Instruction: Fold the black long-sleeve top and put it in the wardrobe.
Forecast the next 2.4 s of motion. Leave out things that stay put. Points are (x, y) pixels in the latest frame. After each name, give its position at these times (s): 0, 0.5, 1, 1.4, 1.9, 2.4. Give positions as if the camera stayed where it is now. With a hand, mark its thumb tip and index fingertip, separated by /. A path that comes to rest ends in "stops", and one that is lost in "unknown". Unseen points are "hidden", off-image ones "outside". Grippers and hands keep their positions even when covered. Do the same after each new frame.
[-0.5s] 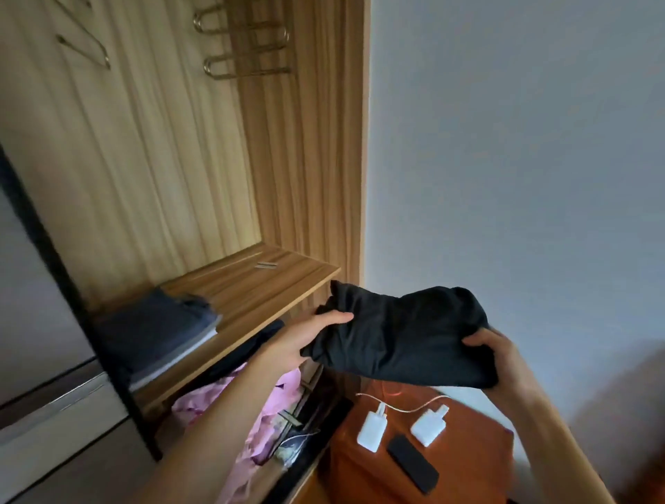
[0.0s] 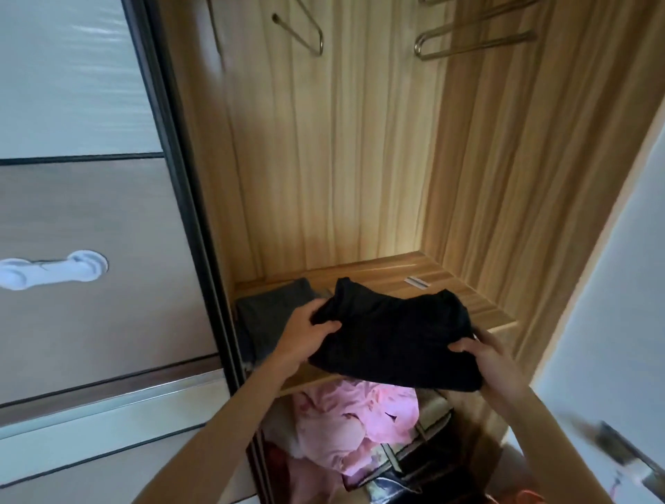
folded black long-sleeve top: (395, 337) (301, 291) (290, 315) (293, 316) (325, 282) (329, 266)
stack of folded gray, blue and white clothes: (272, 320) (272, 320) (272, 320) (302, 319) (331, 284) (336, 271)
left hand: (340, 322)/(341, 306) (260, 286)/(251, 270) (278, 321)/(268, 315) (290, 325)/(269, 314) (326, 283)/(307, 278) (331, 264)/(313, 263)
right hand: (451, 350)/(447, 326) (329, 292)/(336, 278) (303, 308)/(295, 306) (313, 347)/(297, 305) (339, 305)/(332, 272) (343, 291)/(335, 259)

